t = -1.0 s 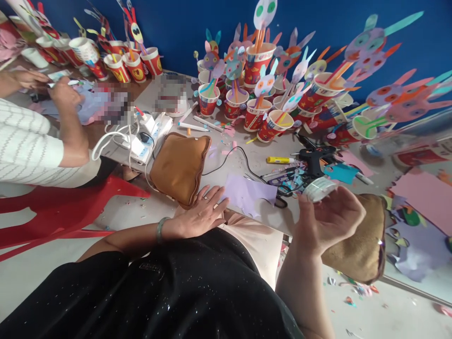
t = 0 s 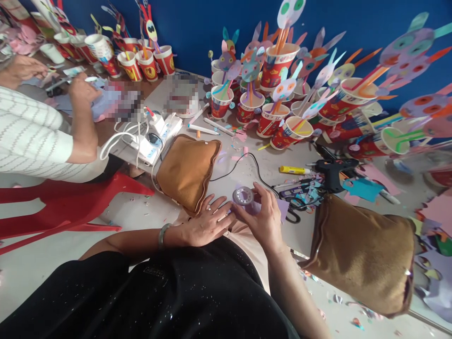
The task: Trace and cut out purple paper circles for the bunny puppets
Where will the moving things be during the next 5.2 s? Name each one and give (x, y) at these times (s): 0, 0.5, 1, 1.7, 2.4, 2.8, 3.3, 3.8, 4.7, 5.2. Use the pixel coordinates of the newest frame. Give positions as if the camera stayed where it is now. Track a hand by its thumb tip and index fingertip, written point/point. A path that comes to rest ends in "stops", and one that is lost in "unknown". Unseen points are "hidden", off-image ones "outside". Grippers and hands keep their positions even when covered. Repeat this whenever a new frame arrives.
left hand: (227, 228)/(236, 213) (226, 224)/(236, 212) (235, 227)/(236, 210) (240, 219)/(233, 213) (242, 216)/(235, 214) (243, 221)/(235, 218) (241, 228)/(233, 224) (239, 226)/(234, 222) (240, 214)/(235, 215) (242, 231)/(236, 227)
right hand: (237, 203)/(252, 182) (243, 201)/(257, 181) (242, 201)/(256, 181) (241, 204)/(259, 181) (247, 205)/(260, 183) stops

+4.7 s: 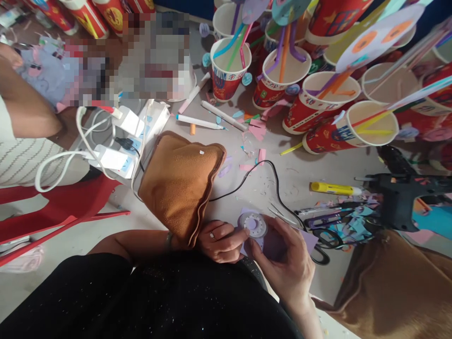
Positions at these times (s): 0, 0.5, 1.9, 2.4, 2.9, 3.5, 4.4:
left hand: (244, 251)/(237, 246) (245, 260)/(238, 250) (243, 254)/(239, 244) (237, 266)/(239, 255) (236, 252)/(241, 241) (248, 253)/(255, 230) (238, 247)/(255, 226)
right hand: (252, 236)/(276, 215) (252, 237)/(270, 216) (252, 234)/(262, 219) (251, 234)/(259, 221) (251, 233)/(258, 221) (251, 235)/(258, 223) (316, 237)/(313, 215)

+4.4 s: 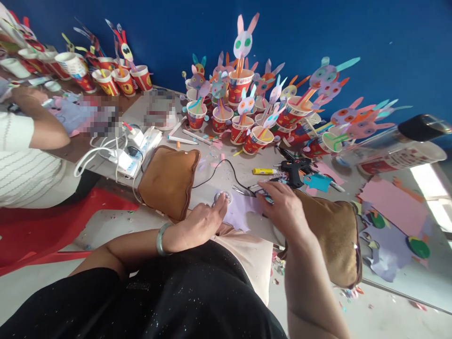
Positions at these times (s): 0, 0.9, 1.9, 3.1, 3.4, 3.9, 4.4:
clear pen with black grip: hidden (261, 167) (212, 181) (226, 171) (232, 172) (241, 179) (252, 193)
right hand: (257, 192)/(254, 183) (252, 172)/(258, 175) (204, 182)/(212, 187) (218, 175)/(223, 179) (223, 175)/(228, 179) (231, 180)/(233, 188) (240, 191)/(240, 194)

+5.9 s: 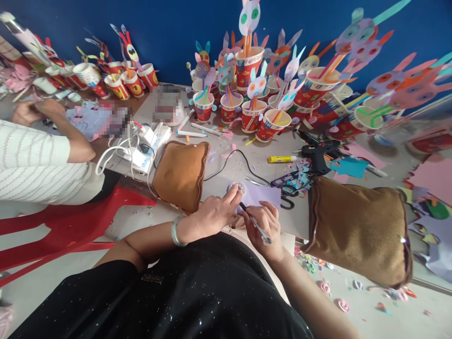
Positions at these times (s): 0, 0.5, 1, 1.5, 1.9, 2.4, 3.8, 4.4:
clear pen with black grip: (255, 222) (254, 225) (267, 222) (249, 193) (250, 192) (250, 192) (252, 193) (235, 230)
left hand: (235, 216)/(240, 192) (237, 215)/(241, 192) (234, 214)/(240, 192) (235, 213)/(240, 192) (235, 215)/(240, 191) (231, 208)/(242, 192) (235, 186)/(239, 187) (234, 190)/(238, 190)
right hand: (246, 214)/(243, 212) (246, 217)/(242, 215) (257, 213)/(251, 204) (242, 199)/(237, 186) (242, 198)/(239, 183) (240, 196)/(240, 182) (235, 200)/(245, 180) (232, 218)/(222, 209)

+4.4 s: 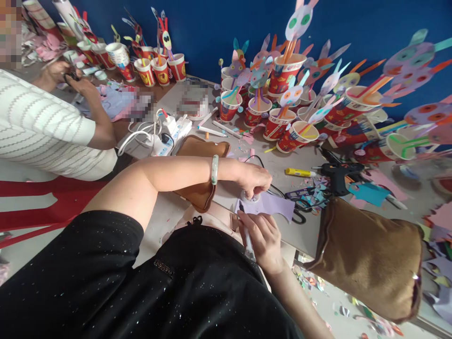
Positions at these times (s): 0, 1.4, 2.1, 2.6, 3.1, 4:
clear pen with black grip: (246, 234) (248, 225) (245, 223) (248, 221) (243, 219) (245, 223)
right hand: (244, 222)/(237, 211) (247, 221)/(240, 211) (243, 219)/(238, 205) (243, 212)/(239, 204) (239, 211)/(237, 202) (242, 217)/(238, 204)

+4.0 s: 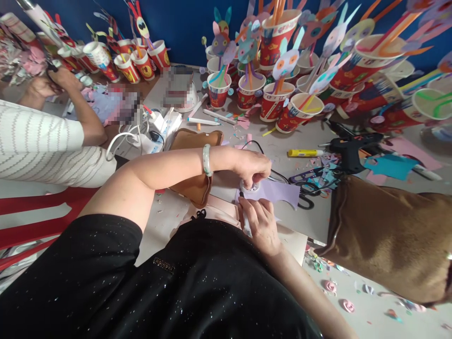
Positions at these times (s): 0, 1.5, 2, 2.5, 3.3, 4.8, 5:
clear round plastic tape spool: (250, 186) (249, 186) (250, 185) (250, 185) (250, 185) (232, 126) (236, 127)
clear pen with black grip: (244, 215) (269, 223) (249, 220) (248, 218) (274, 221) (276, 218) (276, 217)
left hand: (247, 184)/(251, 184) (247, 184)/(251, 185) (247, 184)/(251, 184) (247, 184)/(251, 184) (247, 183)/(250, 185) (230, 126)/(235, 119) (233, 127)/(237, 119)
right hand: (242, 209)/(236, 196) (259, 211)/(256, 203) (244, 213)/(238, 200) (244, 210)/(238, 199) (266, 212)/(263, 200) (267, 214)/(260, 210) (267, 214)/(261, 210)

